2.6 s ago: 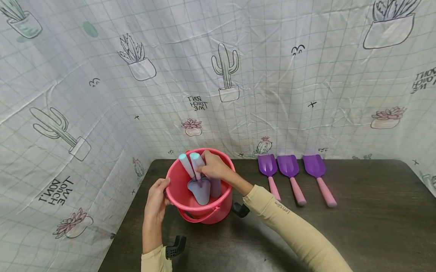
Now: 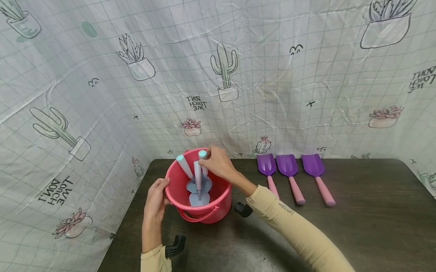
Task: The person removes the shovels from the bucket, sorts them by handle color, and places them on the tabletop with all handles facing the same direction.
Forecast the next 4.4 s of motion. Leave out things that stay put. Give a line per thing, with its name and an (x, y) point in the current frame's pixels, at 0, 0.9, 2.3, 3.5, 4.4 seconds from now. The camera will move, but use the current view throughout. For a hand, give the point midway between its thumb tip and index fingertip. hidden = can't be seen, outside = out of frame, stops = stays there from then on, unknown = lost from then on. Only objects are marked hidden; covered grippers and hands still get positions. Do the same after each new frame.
light blue toy trowel: (205, 172) (211, 169) (215, 160) (225, 148) (243, 147)
right hand: (212, 159) (219, 151) (238, 142) (240, 150) (255, 151)

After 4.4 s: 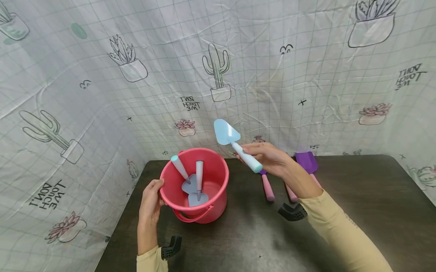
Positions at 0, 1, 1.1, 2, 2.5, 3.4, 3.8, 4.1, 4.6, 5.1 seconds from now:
light blue toy trowel: (236, 146) (246, 151) (248, 153) (258, 173) (265, 185) (274, 214) (276, 224) (278, 231) (280, 235) (279, 237)
right hand: (248, 150) (255, 155) (257, 158) (267, 176) (274, 188) (281, 220) (284, 230) (286, 238) (289, 243) (288, 246)

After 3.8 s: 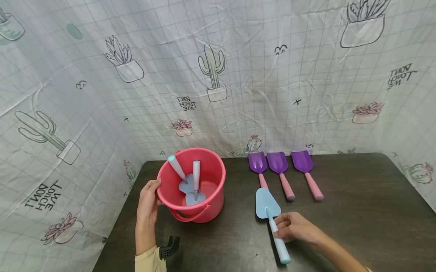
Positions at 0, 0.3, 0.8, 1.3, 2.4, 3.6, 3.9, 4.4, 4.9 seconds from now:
light blue toy trowel: (272, 222) (274, 229) (276, 234) stops
right hand: (280, 229) (282, 236) (285, 242) (284, 244) (279, 227) (274, 212) (272, 206) (266, 197) (256, 190)

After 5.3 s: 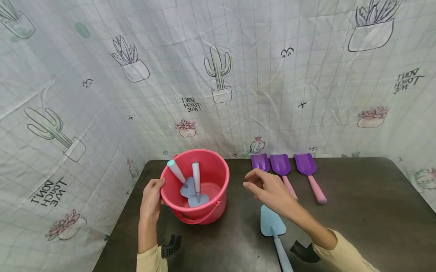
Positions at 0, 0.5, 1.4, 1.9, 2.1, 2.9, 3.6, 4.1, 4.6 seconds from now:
right hand: (251, 182) (235, 173) (210, 170) (200, 167) (196, 168) (185, 164) (182, 164) (180, 160) (178, 160)

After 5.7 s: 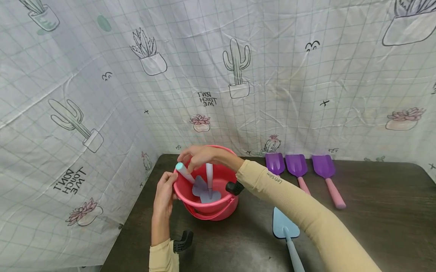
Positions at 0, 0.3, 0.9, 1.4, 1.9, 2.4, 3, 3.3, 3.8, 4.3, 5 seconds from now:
light blue toy trowel: (193, 181) (193, 181) (192, 183) (191, 182) (189, 179) (189, 175) (198, 171) (205, 168) (214, 160) (219, 156) (222, 156)
right hand: (191, 167) (191, 170) (186, 174) (188, 167) (189, 162) (192, 155) (206, 147) (216, 140) (234, 134) (248, 138) (257, 143)

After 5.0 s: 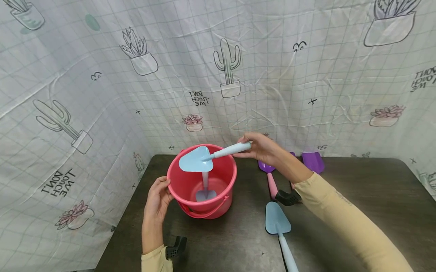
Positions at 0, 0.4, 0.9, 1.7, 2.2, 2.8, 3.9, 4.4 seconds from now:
light blue toy trowel: (215, 155) (219, 160) (224, 159) (231, 160) (243, 157) (252, 161) (274, 176) (281, 185)
right hand: (249, 141) (256, 147) (256, 154) (255, 164) (260, 166) (270, 170) (290, 187) (298, 196)

